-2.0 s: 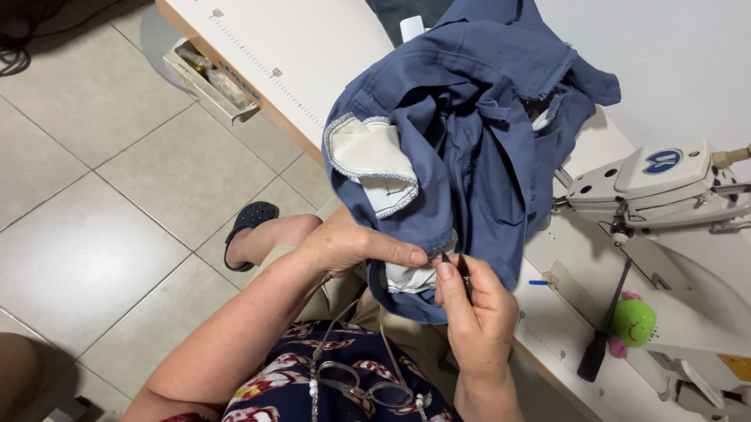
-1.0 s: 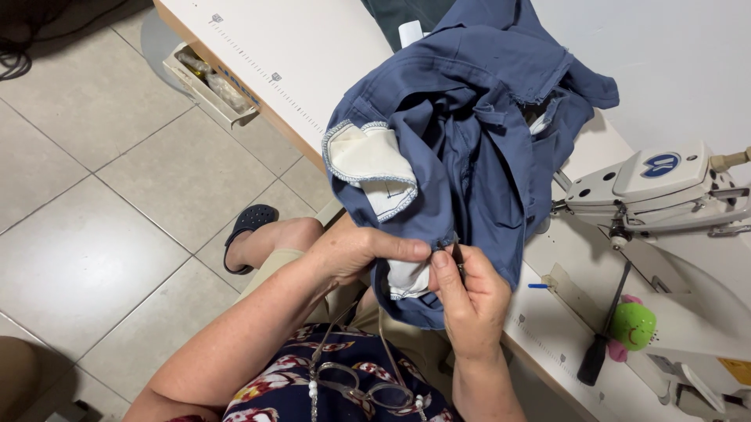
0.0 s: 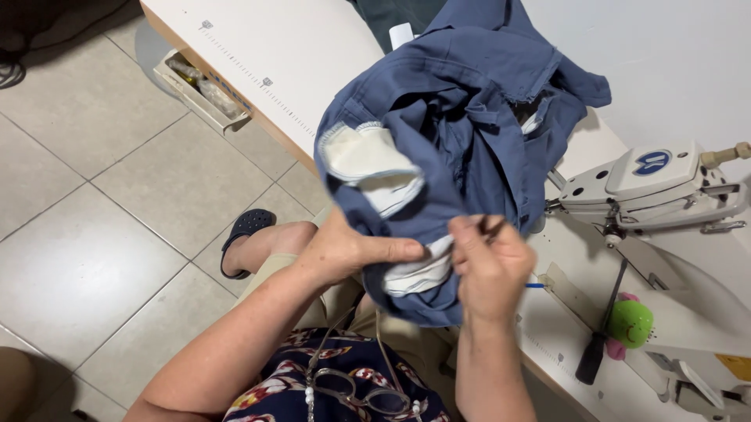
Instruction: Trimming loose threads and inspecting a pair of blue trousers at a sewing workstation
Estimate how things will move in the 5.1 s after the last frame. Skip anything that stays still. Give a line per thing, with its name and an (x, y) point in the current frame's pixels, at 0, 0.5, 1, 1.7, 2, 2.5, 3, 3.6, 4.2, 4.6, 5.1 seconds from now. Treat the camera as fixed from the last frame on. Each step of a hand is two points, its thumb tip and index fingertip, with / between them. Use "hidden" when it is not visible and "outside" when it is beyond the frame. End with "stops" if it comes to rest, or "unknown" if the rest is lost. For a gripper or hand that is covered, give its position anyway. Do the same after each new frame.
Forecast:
blue trousers: (455, 152) (453, 141) (445, 158) (441, 197) (437, 203) (448, 210) (457, 225) (455, 224) (454, 221) (456, 218) (455, 224)
black thread snips: (487, 232) (478, 193) (424, 284) (398, 336) (393, 335) (424, 356) (443, 372) (436, 370) (439, 367) (443, 365) (432, 361)
left hand: (425, 250)/(421, 192) (379, 203)/(384, 205) (383, 236)/(396, 241) (376, 279)/(387, 288) (377, 290)/(381, 307) (413, 319)/(406, 335) (425, 357)/(419, 355) (425, 355)/(416, 355) (424, 348)/(408, 356) (427, 345)/(398, 347) (426, 339)/(426, 300)
right hand: (461, 216)/(463, 225) (457, 176)/(459, 179) (417, 292)/(401, 289) (391, 348)/(378, 345) (386, 345)/(373, 342) (417, 366)/(401, 363) (437, 384)/(424, 378) (428, 380)/(415, 378) (431, 376)/(417, 373) (438, 372)/(419, 374) (426, 370)/(412, 372)

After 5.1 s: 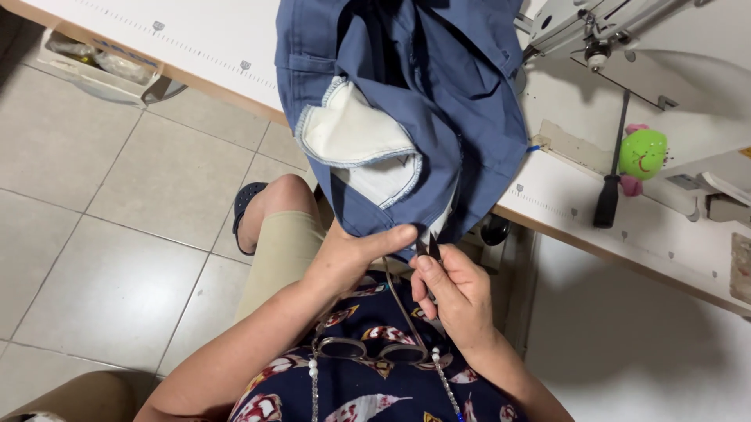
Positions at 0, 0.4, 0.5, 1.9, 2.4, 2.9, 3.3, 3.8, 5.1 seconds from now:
black thread snips: (428, 251) (445, 257) (447, 258) (451, 261) (454, 257) (458, 254) (452, 249) stops
left hand: (412, 231)/(405, 196) (428, 239)/(425, 212) (431, 240)/(429, 217) (429, 239)/(423, 213) (434, 250)/(436, 249) (424, 219)/(423, 191) (425, 224)/(420, 201) (424, 237)/(428, 228) (440, 233)/(439, 193)
right hand: (423, 261)/(413, 268) (439, 266)/(426, 268) (441, 266)/(428, 268) (446, 269)/(436, 277) (448, 267)/(434, 266) (452, 263)/(440, 270) (445, 259)/(432, 264) (446, 256)/(431, 260) (445, 260)/(438, 264)

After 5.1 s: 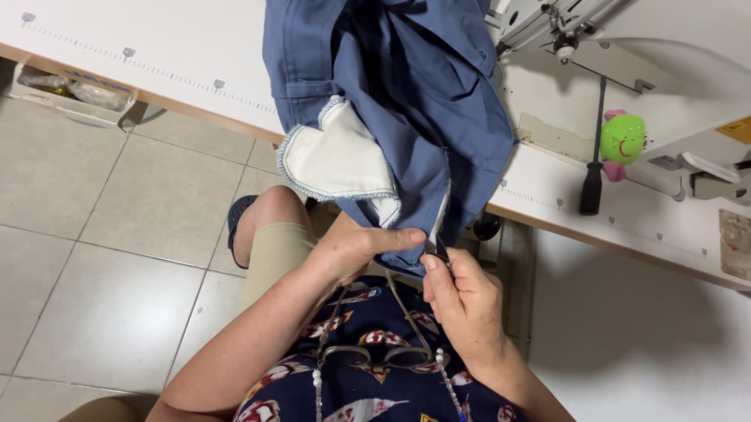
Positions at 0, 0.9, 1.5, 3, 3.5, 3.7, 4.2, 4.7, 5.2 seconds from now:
black thread snips: (437, 250) (444, 257) (451, 249) (444, 239) stops
left hand: (423, 237)/(422, 196) (425, 236)/(419, 197) (435, 241)/(427, 213) (424, 240)/(410, 235) (424, 241)/(408, 242) (422, 241)/(418, 230) (417, 243)/(412, 235) (418, 221)/(414, 197) (423, 227)/(416, 221)
right hand: (431, 262)/(425, 267) (437, 265)/(427, 277) (443, 261)/(435, 267) (439, 249)/(441, 274) (438, 245)/(436, 272) (436, 245)/(438, 269) (433, 239)/(438, 268) (438, 247)/(435, 258) (437, 244)/(435, 262)

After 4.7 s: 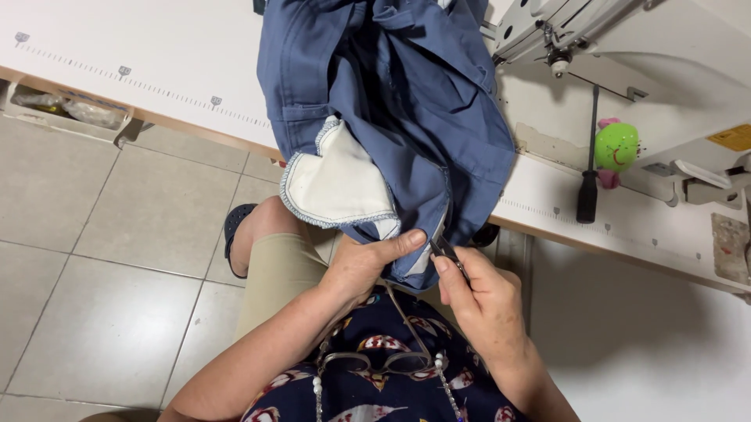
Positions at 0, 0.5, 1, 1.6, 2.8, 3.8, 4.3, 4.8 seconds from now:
black thread snips: (446, 251) (447, 250) (449, 250) (444, 246) (451, 248) (443, 240) (438, 234) (448, 241)
left hand: (421, 235)/(417, 210) (426, 241)/(419, 235) (422, 239)/(411, 242) (421, 240)/(419, 228) (419, 228)/(416, 195) (421, 235)/(417, 225) (417, 236)/(409, 239) (425, 215)/(418, 197)
right hand: (442, 262)/(439, 272) (440, 259)/(439, 276) (443, 261)/(435, 261) (439, 258)/(438, 265) (441, 259)/(440, 282) (435, 251)/(426, 255) (431, 245)/(427, 255) (439, 252)/(441, 280)

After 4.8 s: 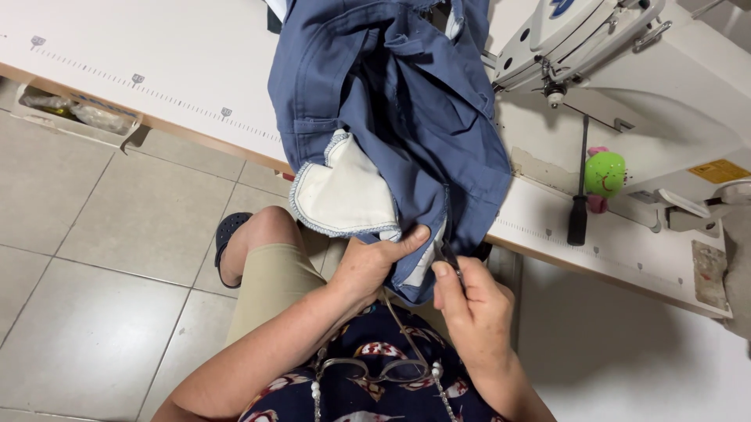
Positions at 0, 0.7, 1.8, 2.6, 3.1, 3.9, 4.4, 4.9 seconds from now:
black thread snips: (449, 257) (447, 249) (445, 250) (448, 246) (443, 241) (447, 247) stops
left hand: (427, 231)/(419, 213) (426, 233)/(418, 212) (421, 237)/(418, 219) (426, 240)/(419, 228) (423, 241)/(404, 259) (421, 237)/(418, 221) stops
right hand: (441, 268)/(441, 295) (439, 259)/(431, 265) (437, 261)/(440, 292) (440, 256)/(432, 270) (438, 251)/(432, 266) (440, 257)/(431, 263) (442, 256)/(435, 267) (442, 256)/(435, 272)

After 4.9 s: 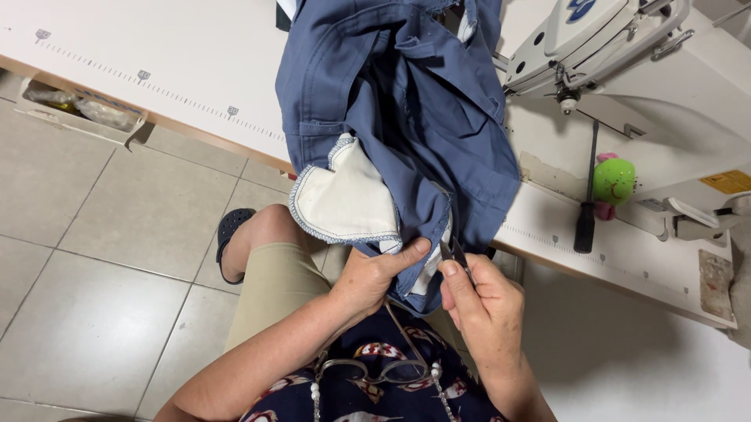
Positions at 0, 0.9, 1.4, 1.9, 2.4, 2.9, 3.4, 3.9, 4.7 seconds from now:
blue trousers: (399, 141) (400, 140) (394, 136) (397, 137) (398, 132) (395, 129) (392, 125) (393, 124) (381, 113)
black thread snips: (455, 254) (446, 247) (436, 254) (438, 246) (440, 239) (433, 226) (439, 226) (432, 214) (480, 197)
left hand: (427, 245)/(423, 229) (430, 244)/(423, 226) (415, 232)/(408, 208) (421, 237)/(416, 231) (416, 234)/(407, 214) (414, 239)/(403, 242) (408, 233)/(404, 221) (409, 231)/(403, 234) (374, 193)/(363, 163)
right hand: (448, 264)/(441, 279) (438, 258)/(431, 271) (432, 265)/(423, 268) (431, 254)/(422, 268) (434, 250)/(430, 272) (429, 239)/(420, 245) (434, 236)/(426, 239) (426, 226)/(419, 231) (478, 202)/(472, 212)

